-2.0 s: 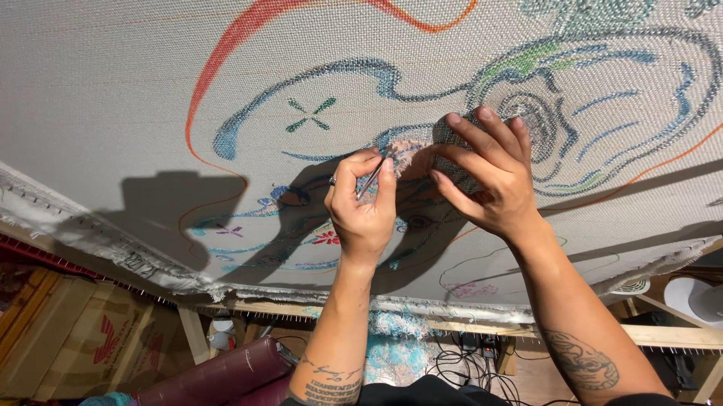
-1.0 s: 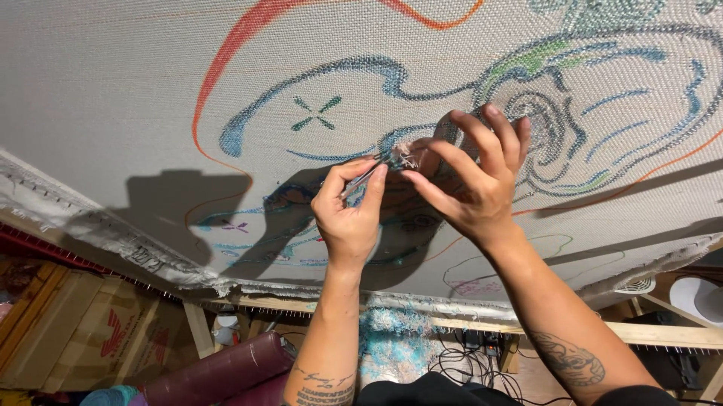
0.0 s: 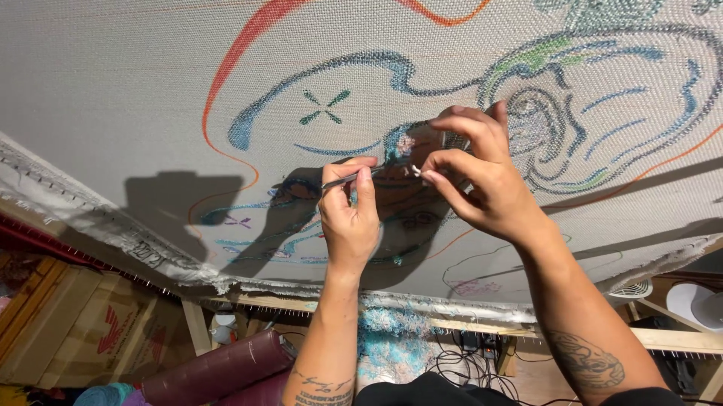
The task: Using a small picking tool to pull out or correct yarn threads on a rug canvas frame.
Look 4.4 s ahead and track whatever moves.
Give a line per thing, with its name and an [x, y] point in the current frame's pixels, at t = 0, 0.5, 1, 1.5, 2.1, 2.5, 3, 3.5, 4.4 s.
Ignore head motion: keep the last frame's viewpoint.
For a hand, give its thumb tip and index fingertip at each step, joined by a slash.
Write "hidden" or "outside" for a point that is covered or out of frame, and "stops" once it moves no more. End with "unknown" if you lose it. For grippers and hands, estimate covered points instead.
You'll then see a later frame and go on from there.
metal tweezers: [350, 178] [351, 165] [360, 160] [345, 162] [349, 164] [363, 163] [362, 154] [377, 172] [378, 165]
small turquoise yarn tuft: hidden hidden hidden hidden [394, 171] [406, 183] [415, 200] [426, 193] [429, 191]
left hand: [364, 169]/[368, 171] [371, 175]/[370, 168] [374, 170]/[367, 149] [366, 171]/[354, 154] [369, 171]/[354, 154] [383, 168]/[369, 152] [389, 167]/[369, 147] [398, 157]/[384, 148] [398, 153]/[388, 153]
right hand: [426, 169]/[429, 167] [393, 176]/[402, 151] [406, 180]/[410, 175] [388, 171]/[402, 157] [399, 175]/[402, 167] [415, 188]/[415, 177] [420, 200]/[418, 190] [433, 193]/[433, 184] [435, 189]/[440, 184]

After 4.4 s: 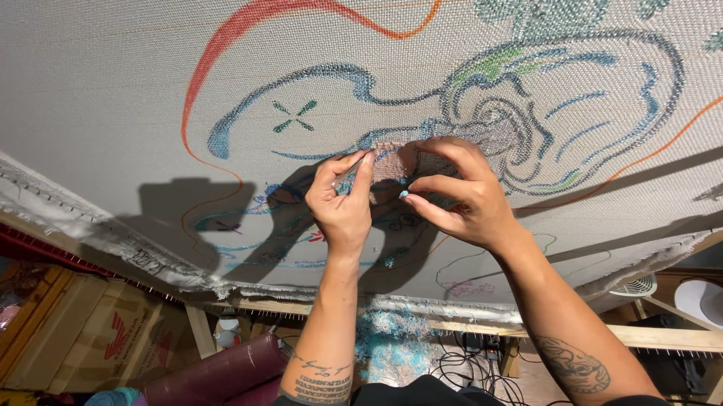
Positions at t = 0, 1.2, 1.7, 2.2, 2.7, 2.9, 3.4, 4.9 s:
metal tweezers: [355, 170] [363, 180] [368, 172] [367, 173] [366, 171] [373, 174] [369, 169] [322, 176]
left hand: [374, 158]/[364, 158] [383, 164]/[372, 165] [385, 159]/[377, 161] [385, 159]/[374, 160] [389, 156]/[380, 156] [396, 162]/[386, 161] [388, 155]/[379, 155] [346, 171]/[336, 163]
right hand: [409, 193]/[414, 187] [410, 191]/[413, 185] [410, 189]/[413, 185] [410, 190]/[414, 185] [412, 189]/[415, 183] [412, 189]/[415, 183] [411, 191]/[415, 184] [376, 167]/[377, 161]

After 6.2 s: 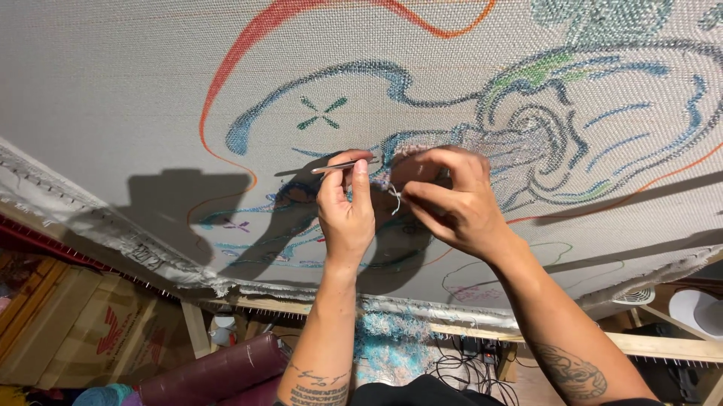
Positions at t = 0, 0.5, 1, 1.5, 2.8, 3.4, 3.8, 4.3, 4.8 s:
metal tweezers: [345, 166] [345, 166] [349, 168] [351, 168] [358, 176] [371, 174] stops
left hand: [361, 163]/[372, 156] [361, 166]/[369, 155] [368, 166]/[375, 157] [369, 165]/[376, 155] [382, 170]/[382, 159] [391, 163]/[388, 156] stops
right hand: [407, 200]/[403, 189] [406, 162]/[408, 151] [409, 161]/[409, 160] [412, 196]/[416, 193] [430, 186]/[432, 187] stops

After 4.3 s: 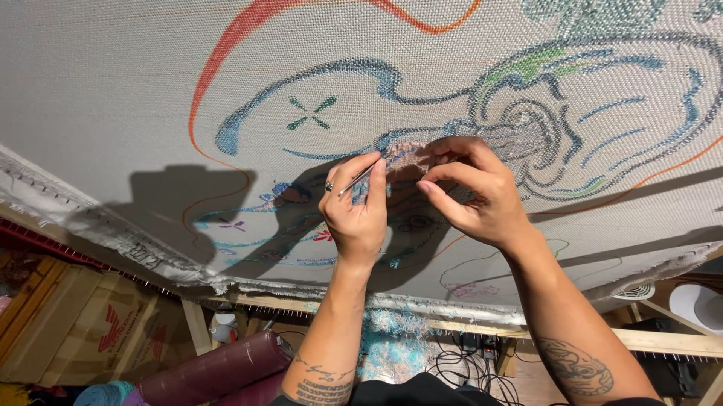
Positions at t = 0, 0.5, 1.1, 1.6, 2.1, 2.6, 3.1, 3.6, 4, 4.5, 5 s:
metal tweezers: [361, 175] [366, 173] [371, 174] [370, 170] [368, 172] [361, 169] [349, 172] [347, 171] [359, 170] [371, 181] [340, 167]
left hand: [382, 162]/[380, 157] [386, 158]/[384, 156] [388, 160]/[387, 158] [392, 156]/[390, 155] [387, 159]/[386, 157] [385, 158]/[385, 156] [378, 164]/[377, 162] [374, 165]/[371, 156] [377, 157]/[377, 155] [396, 180]/[395, 172] [357, 168]/[358, 159]
right hand: [425, 179]/[427, 180] [423, 181]/[428, 183] [423, 181]/[427, 184] [425, 180]/[429, 182] [423, 181]/[428, 183] [416, 181]/[418, 173] [390, 161]/[392, 153] [399, 172]/[401, 167] [410, 194]/[411, 185] [398, 180]/[396, 165] [387, 155]/[392, 151]

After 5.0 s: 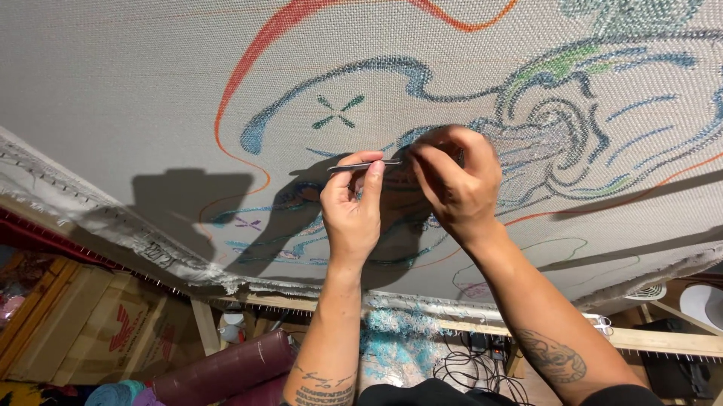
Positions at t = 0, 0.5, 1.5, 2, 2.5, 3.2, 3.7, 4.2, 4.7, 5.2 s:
metal tweezers: [364, 166] [378, 173] [397, 178] [404, 185] [404, 182] [402, 182] [407, 189] [419, 192] [410, 188] [408, 191]
left hand: [381, 167]/[383, 158] [398, 166]/[394, 156] [415, 169]/[409, 157] [421, 178]/[416, 163] [423, 176]/[418, 163] [420, 174]/[415, 162] [421, 180]/[417, 165] [439, 181]/[439, 170] [426, 179]/[422, 167] [425, 181]/[424, 173]
right hand: [412, 154]/[417, 150] [430, 165]/[433, 160] [456, 157]/[495, 118] [459, 157]/[496, 118] [462, 159]/[496, 119] [463, 160]/[500, 119] [465, 159]/[503, 119] [467, 161]/[503, 120] [465, 163]/[498, 124] [467, 165]/[500, 130]

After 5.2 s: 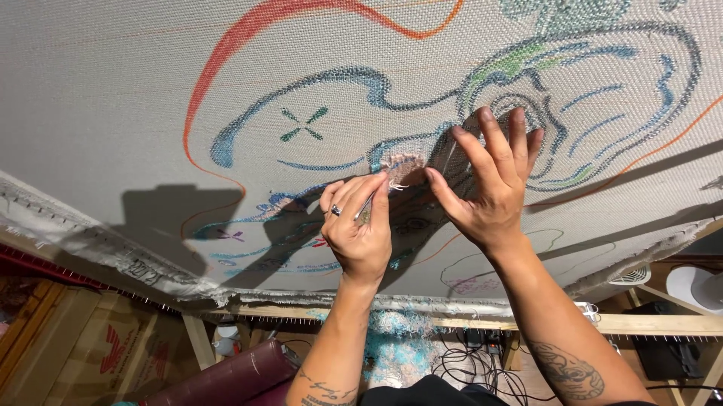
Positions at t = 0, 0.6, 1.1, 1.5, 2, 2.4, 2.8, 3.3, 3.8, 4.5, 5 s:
metal tweezers: [371, 197] [390, 198] [431, 180] [448, 169] [443, 181] [413, 178] [398, 169] [407, 180] [394, 170] stops
left hand: [386, 186]/[384, 178] [411, 192]/[405, 183] [407, 193]/[389, 167] [391, 173]/[393, 166] [425, 217]/[413, 207] [394, 165]/[385, 139] [390, 153]/[386, 126] [394, 150]/[390, 122] [390, 159]/[393, 122] [379, 164]/[391, 122] [379, 165]/[389, 124]
right hand: [430, 165]/[456, 129] [405, 200]/[403, 186] [438, 189]/[432, 174] [447, 173]/[445, 158] [436, 176]/[432, 168] [405, 172]/[403, 160] [392, 160]/[388, 154] [391, 166]/[387, 160] [388, 161]/[381, 151] stops

